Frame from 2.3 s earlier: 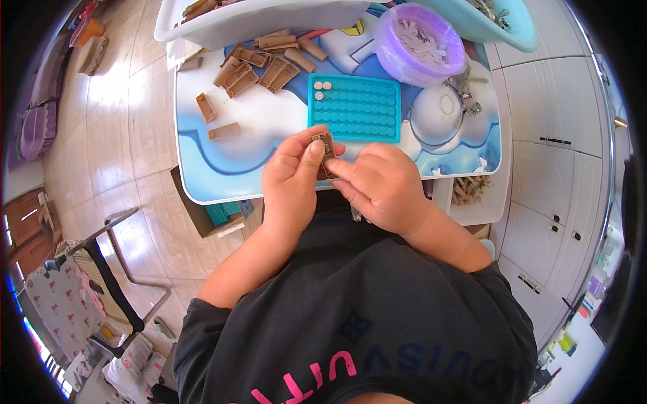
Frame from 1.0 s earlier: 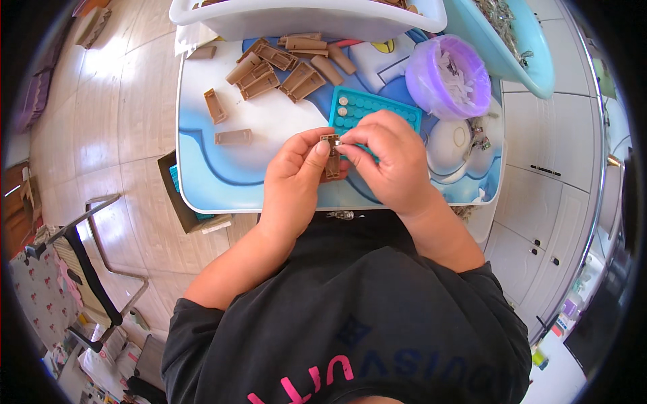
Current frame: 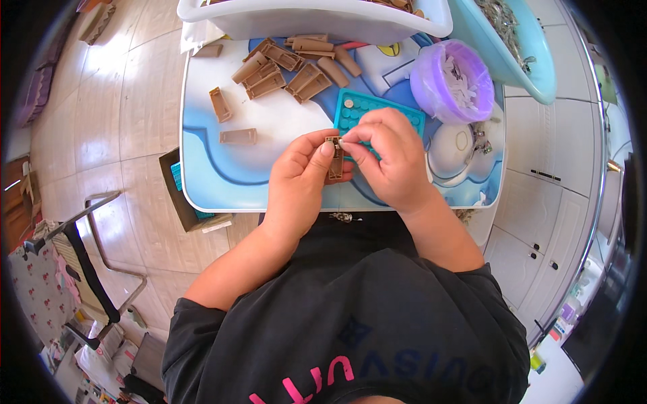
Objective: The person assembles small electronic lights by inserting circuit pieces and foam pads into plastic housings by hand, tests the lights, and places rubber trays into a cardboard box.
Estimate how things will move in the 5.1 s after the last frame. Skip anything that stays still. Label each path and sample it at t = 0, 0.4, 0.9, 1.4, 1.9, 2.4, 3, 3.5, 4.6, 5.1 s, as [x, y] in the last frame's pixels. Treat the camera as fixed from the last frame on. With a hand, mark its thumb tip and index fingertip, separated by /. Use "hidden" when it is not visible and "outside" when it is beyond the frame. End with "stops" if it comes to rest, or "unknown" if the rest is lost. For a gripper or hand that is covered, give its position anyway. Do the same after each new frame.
brown housing base with circuit and wire: [335, 159] [334, 158] [335, 156] [332, 162] [332, 161] [320, 157] [346, 185] [357, 196] [355, 190] [359, 191]
brown plastic housing cover: [314, 87] [314, 87] [314, 87] [314, 87] [309, 91] [363, 103] [432, 177] [440, 173] [440, 173] [433, 173]
silver button battery: [349, 103] [349, 103] [345, 128] [336, 146] hidden hidden hidden hidden hidden hidden
left hand: [326, 142]/[338, 134] [326, 142]/[339, 135] [325, 142]/[337, 133] [327, 143]/[337, 136] [328, 145]/[336, 142] [314, 140]/[326, 137] [344, 161]/[358, 163] [357, 168]/[369, 170] [358, 164]/[370, 167] [359, 163]/[373, 167]
right hand: [349, 143]/[359, 139] [352, 141]/[357, 134] [354, 130]/[360, 125] [346, 151]/[349, 145] [330, 98]/[331, 96] [367, 120]/[368, 114] [431, 166]/[434, 154] [383, 189]/[380, 183] [437, 189]/[452, 156] [425, 194]/[442, 158]

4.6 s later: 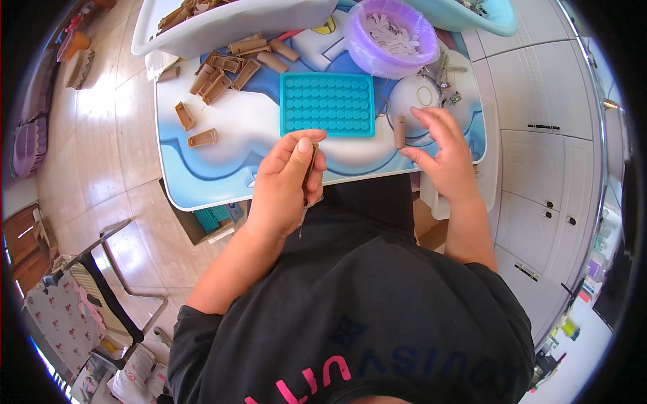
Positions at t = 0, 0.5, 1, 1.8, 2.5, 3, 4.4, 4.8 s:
brown housing base with circuit and wire: [310, 165] [316, 165] [324, 166] [327, 162] [328, 158] [357, 162] [329, 169] [331, 171]
brown plastic housing cover: [399, 131] [392, 132] [332, 166] [335, 161] [335, 155] [355, 157] [332, 166] [333, 170]
left hand: [305, 139]/[322, 141] [309, 138]/[327, 140] [311, 134]/[342, 141] [305, 128]/[348, 132] [346, 157]/[339, 125] [352, 175]/[344, 146] [324, 149]/[341, 143] [320, 150]/[338, 144]
right hand: [406, 150]/[412, 112] [391, 157]/[400, 116] [340, 186]/[338, 141] [343, 184]/[342, 136] [345, 185]/[346, 139] [372, 166]/[364, 143] [408, 35]/[411, 34] [414, 61]/[413, 60]

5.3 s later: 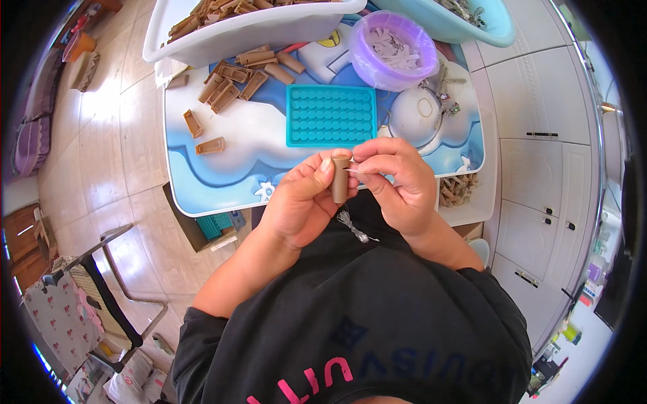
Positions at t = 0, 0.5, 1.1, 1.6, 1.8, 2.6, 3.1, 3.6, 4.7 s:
brown housing base with circuit and wire: [339, 180] [342, 180] [347, 182] [347, 180] [348, 180] [333, 160] [341, 164] [500, 160] hidden
brown plastic housing cover: [341, 180] [344, 179] [349, 181] [349, 180] [350, 179] [334, 158] [342, 163] [500, 160] hidden
left hand: [325, 157]/[348, 152] [329, 157]/[354, 154] [338, 161]/[358, 158] [335, 158]/[353, 156] [336, 158]/[354, 156] [314, 143]/[328, 142] [319, 149]/[323, 146] [355, 196]/[350, 184] [131, 191]/[129, 189]
right hand: [360, 172]/[363, 167] [360, 172]/[362, 166] [361, 168]/[366, 163] [361, 164]/[364, 161] [362, 165]/[367, 161] [354, 187]/[364, 194] [342, 190]/[359, 164] [497, 172]/[498, 161] [275, 191]/[265, 181]

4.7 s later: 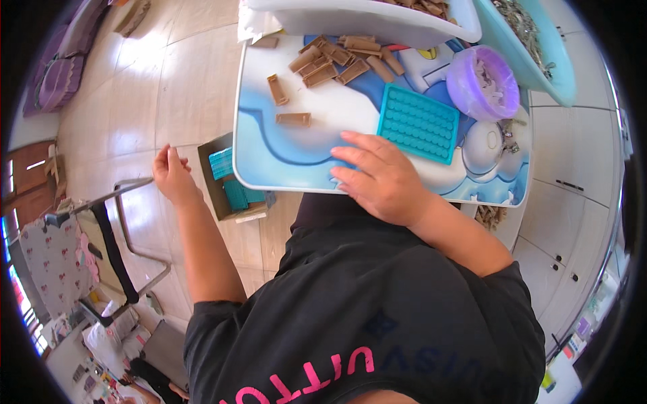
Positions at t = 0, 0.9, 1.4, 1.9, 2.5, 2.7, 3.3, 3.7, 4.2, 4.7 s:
teal battery tray: hidden hidden hidden hidden hidden hidden hidden [206, 187] [245, 187] [249, 191]
left hand: [171, 147]/[168, 145] [223, 134]/[237, 127] [221, 132]/[231, 127] [217, 129]/[216, 120] [210, 123]/[209, 122] [208, 129]/[210, 129] [225, 135]/[234, 131] [194, 192]/[198, 190] [258, 192]/[260, 190] [262, 182]/[262, 182]
right hand: [349, 183]/[344, 172] [365, 194]/[364, 172] [361, 194]/[359, 175] [357, 189]/[354, 168] [353, 183]/[350, 164] [343, 188]/[341, 163] [361, 183]/[352, 163] [300, 176]/[279, 151] [277, 170]/[266, 161] [277, 184]/[264, 174]

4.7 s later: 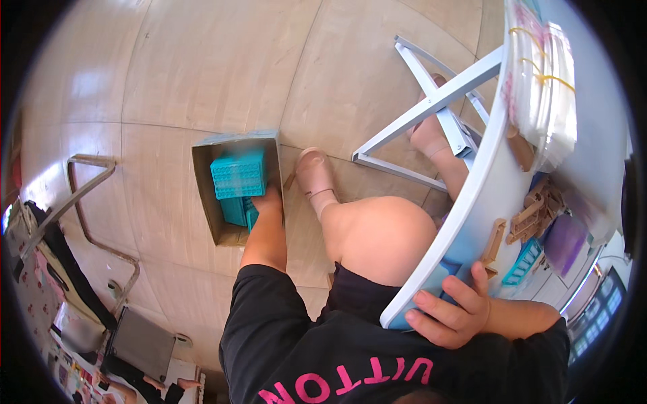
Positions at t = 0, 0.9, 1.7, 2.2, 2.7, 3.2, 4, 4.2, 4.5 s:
red utility knife: hidden [231, 212] [234, 202] [232, 198] hidden hidden hidden hidden [229, 183]
left hand: [269, 182]/[267, 180] [226, 207]/[227, 208] [233, 193]/[231, 188] [226, 182]/[231, 186] [225, 181]/[232, 185] [217, 182]/[213, 182] [219, 176]/[215, 175] [224, 174]/[221, 174] [219, 177]/[217, 183]
right hand: [420, 321]/[414, 315] [428, 299]/[420, 294] unknown

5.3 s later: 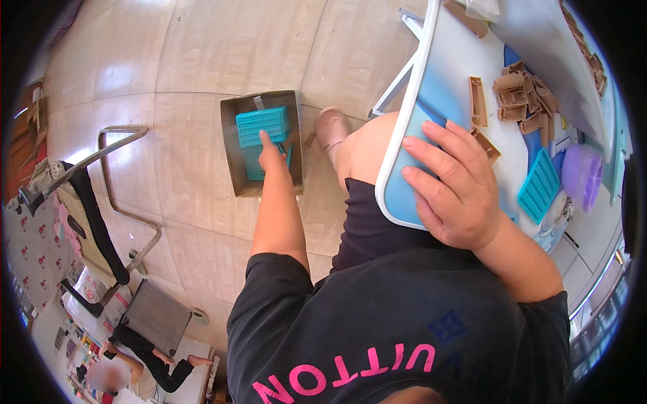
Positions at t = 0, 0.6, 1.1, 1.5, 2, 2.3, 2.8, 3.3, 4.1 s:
teal battery tray: [540, 186] [540, 186] [540, 186] [540, 186] [540, 186] [540, 186] [540, 186] [540, 186] [539, 172]
red utility knife: [270, 151] [282, 163] [280, 169] stops
brown plastic housing half: [308, 140] [308, 140] [308, 140] hidden hidden hidden [291, 119] [495, 51] [495, 51]
left hand: [264, 133]/[276, 147] [274, 156]/[278, 157] [318, 151]/[314, 147] [325, 148]/[315, 139] [314, 145]/[311, 143] [314, 148]/[311, 147] [296, 120]/[277, 114] [311, 95]/[288, 75] [468, 247]/[475, 226]
right hand: [428, 192]/[416, 170] [428, 191]/[416, 170] [429, 191]/[419, 174] [422, 200]/[417, 187] [418, 207]/[406, 198] [418, 206]/[406, 195] [428, 199]/[421, 181] [476, 184]/[485, 173] [527, 196]/[532, 196]

